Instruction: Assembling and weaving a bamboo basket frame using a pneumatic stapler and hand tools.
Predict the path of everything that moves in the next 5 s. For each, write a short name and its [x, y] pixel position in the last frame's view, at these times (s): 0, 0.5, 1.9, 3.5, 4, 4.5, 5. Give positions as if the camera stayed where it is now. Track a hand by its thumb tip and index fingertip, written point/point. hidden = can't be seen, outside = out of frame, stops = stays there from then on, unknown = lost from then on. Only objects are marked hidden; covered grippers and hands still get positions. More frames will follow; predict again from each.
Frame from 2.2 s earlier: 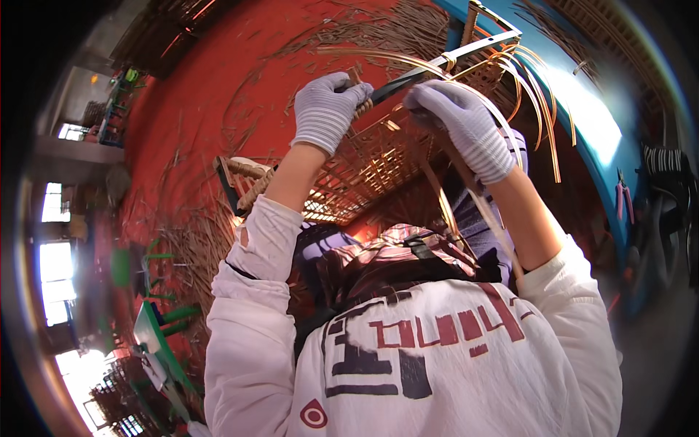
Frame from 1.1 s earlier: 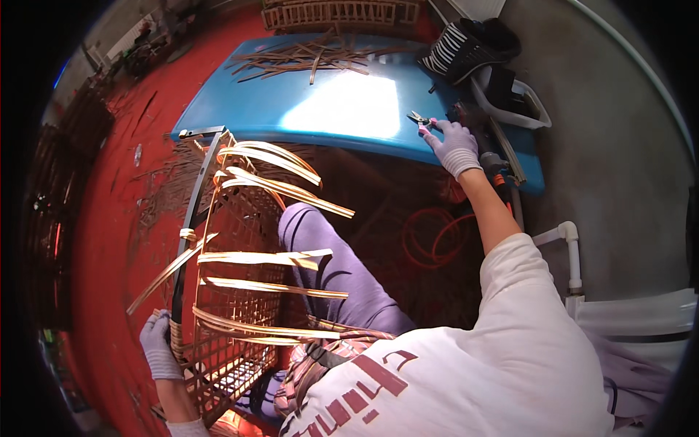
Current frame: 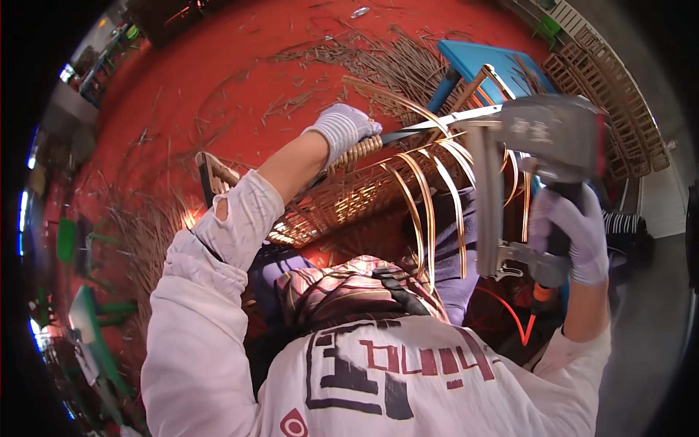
gray pneumatic stapler: [541, 169] [415, 134] [572, 227] [572, 218] stops
pink-handled cutters: [574, 254] [574, 254] hidden [591, 266] [614, 221] [470, 209] [459, 233]
left hand: [377, 132]/[363, 139] [388, 130]/[370, 128] [375, 122]/[361, 128] [363, 113]/[363, 123] [378, 133]/[374, 122] [430, 234]/[428, 218] [420, 248]/[421, 220]
right hand: [547, 194]/[536, 195] [443, 154]/[471, 181] [568, 222]/[566, 228] [583, 260]/[589, 260] [610, 244]/[603, 243] [471, 271]/[465, 242] [431, 281]/[415, 220]

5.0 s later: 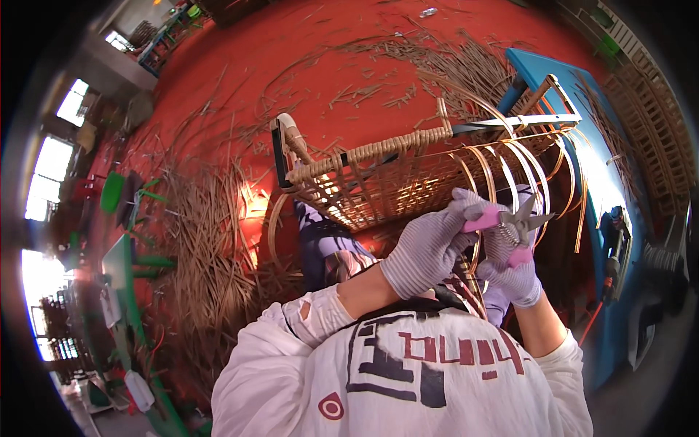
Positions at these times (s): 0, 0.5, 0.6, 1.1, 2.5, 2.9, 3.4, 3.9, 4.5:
woven bamboo basket with metal frame: [404, 173] [404, 173] [417, 176] [422, 175] [434, 171] [429, 172] [418, 171] [420, 170] [424, 170]
pink-handled cutters: [513, 227] [517, 149] [506, 140] [481, 130] [624, 220] [625, 268] stops
thin bamboo strip: hidden hidden hidden hidden [473, 206] [473, 206] [458, 209] [431, 129] [462, 55]
left hand: [474, 239]/[479, 211] [438, 116]/[431, 99] [437, 115]/[433, 102] [442, 105]/[442, 90] [428, 122]/[423, 98] [415, 143]/[401, 134] [407, 127]/[393, 122] [410, 134]/[400, 126] [440, 154]/[413, 129]
right hand: [481, 268]/[474, 209] [512, 168]/[518, 139] [510, 153]/[514, 134] [490, 148]/[493, 120] [618, 213]/[630, 214] [556, 187]/[551, 171] [444, 156]/[433, 143] [435, 104]/[432, 100] [457, 70]/[439, 86]

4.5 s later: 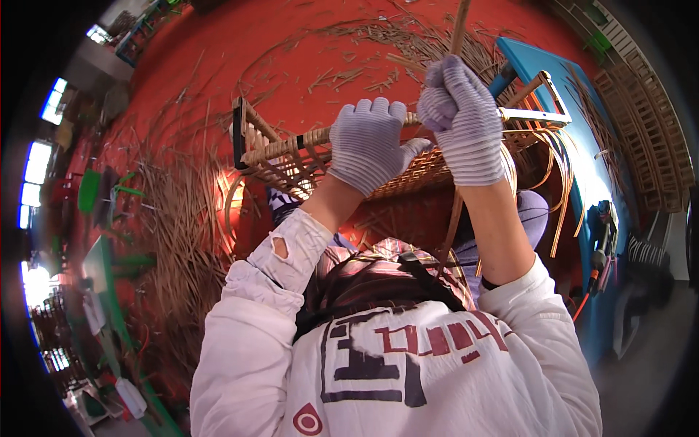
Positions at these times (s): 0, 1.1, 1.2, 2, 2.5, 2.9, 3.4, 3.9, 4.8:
woven bamboo basket with metal frame: [406, 164] [407, 168] [408, 167] [403, 136] [411, 160] [406, 165] [404, 165] [405, 167] [411, 164]
thin bamboo strip: [457, 44] [389, 39] [386, 38] [383, 39] [401, 56] [406, 71] [419, 84] [418, 189] [440, 108]
left hand: [424, 147]/[395, 120] [410, 117]/[389, 113] [408, 113]/[389, 106] [393, 62]/[376, 69] [420, 111]/[396, 118] [418, 113]/[394, 116] [416, 107]/[407, 99] [416, 108]/[411, 102] [412, 121]/[407, 117]
right hand: [450, 60]/[428, 75] [381, 48]/[378, 64] [382, 48]/[374, 63] [426, 156]/[424, 149] [435, 94]/[428, 83] [431, 113]/[412, 101] [439, 118]/[432, 110] [414, 132]/[417, 131] [446, 106]/[441, 102]

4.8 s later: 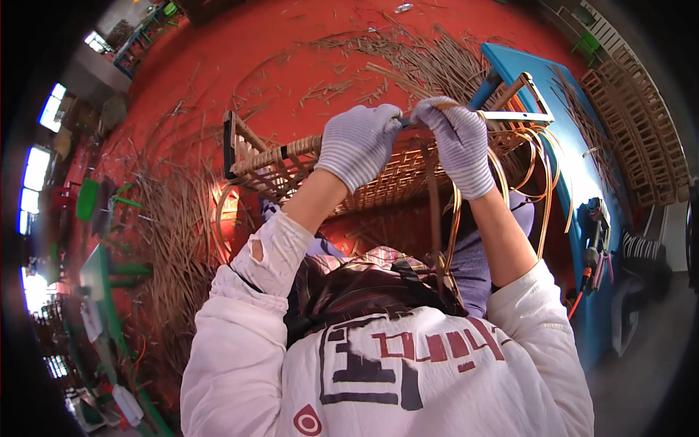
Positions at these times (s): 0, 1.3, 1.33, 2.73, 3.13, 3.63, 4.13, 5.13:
woven bamboo basket with metal frame: [395, 169] [386, 175] [386, 174] [400, 169] [409, 165] [386, 170] [387, 174] [419, 159]
thin bamboo strip: [421, 114] [398, 184] [394, 145] [394, 80] [403, 94] [402, 120] [404, 124] hidden
left hand: [395, 128]/[391, 125] [401, 128]/[391, 120] [401, 128]/[390, 119] [409, 132]/[392, 113] [412, 127]/[408, 110] [403, 119]/[398, 115] [404, 126]/[400, 118] [385, 97]/[368, 106]
right hand: [425, 111]/[420, 107] [400, 145]/[403, 133] [393, 147]/[397, 133] [388, 95]/[396, 99] [405, 75]/[405, 80] [405, 139]/[408, 129] [418, 133]/[416, 142] [612, 260]/[607, 256]

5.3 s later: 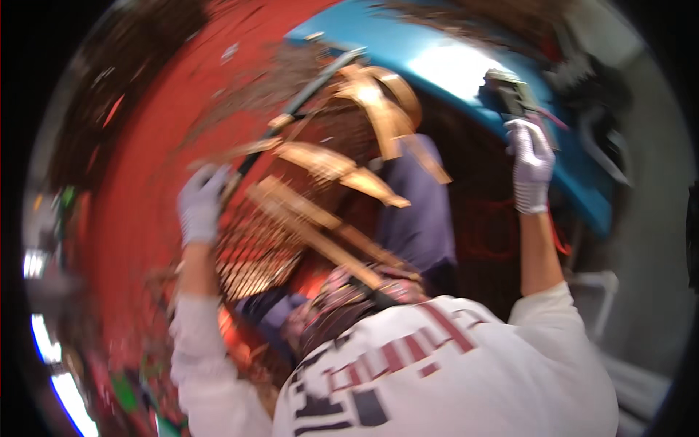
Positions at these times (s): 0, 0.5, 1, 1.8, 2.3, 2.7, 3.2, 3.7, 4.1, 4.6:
woven bamboo basket with metal frame: [278, 208] [257, 226] [258, 227] [295, 187] [291, 193] [288, 192] [283, 212] stops
gray pneumatic stapler: [511, 98] [511, 98] [511, 98] [515, 98] [521, 75] [559, 35] [494, 91] [251, 147] [249, 147] [247, 153]
left hand: [225, 168]/[225, 182] [232, 165]/[233, 175] [237, 159]/[236, 168] [216, 172]/[220, 175] [223, 169]/[226, 177] [230, 165]/[234, 174] [248, 156]/[245, 164] [259, 153]/[254, 156] stops
right hand: [514, 128]/[507, 124] [266, 201]/[257, 179] [260, 211]/[252, 183] [513, 115]/[527, 105] [522, 82]/[531, 66] [566, 44]/[566, 30] [500, 76]/[487, 73] [251, 155]/[285, 153] [241, 158]/[271, 149] [238, 161]/[276, 157]

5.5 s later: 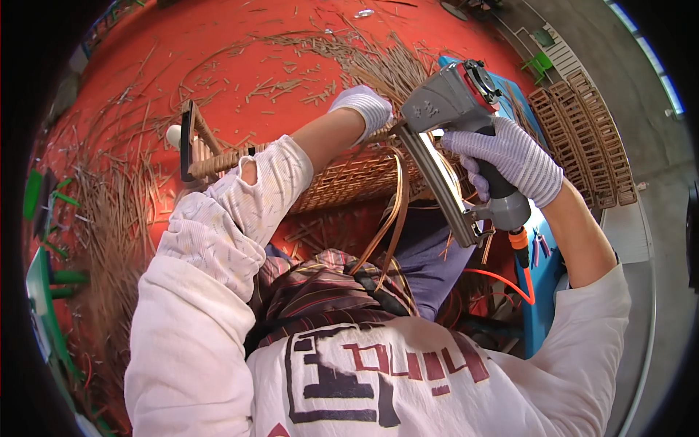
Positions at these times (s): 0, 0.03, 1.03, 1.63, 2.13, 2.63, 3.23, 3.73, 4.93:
woven bamboo basket with metal frame: [347, 175] [347, 175] [366, 172] [374, 171] [367, 172] [374, 170] [369, 176] stops
gray pneumatic stapler: [457, 140] [456, 140] [544, 254] hidden hidden hidden hidden hidden hidden
pink-handled cutters: [538, 244] [538, 244] hidden [536, 242] [546, 235] [434, 149] [423, 139] [524, 149] [562, 238]
left hand: [383, 115]/[367, 114] [383, 115]/[368, 113] [370, 110]/[359, 111] [360, 101]/[349, 106] [389, 116]/[376, 115] [404, 116]/[401, 113] [399, 114]/[397, 114] [374, 78]/[372, 75] [382, 164]/[361, 137]
right hand: [446, 139]/[463, 155] [446, 139]/[463, 154] [542, 246]/[544, 250] [534, 247]/[546, 245] [540, 237]/[540, 238] [440, 173]/[447, 140] [431, 158]/[427, 121] [514, 153]/[521, 138] [404, 112]/[398, 106]

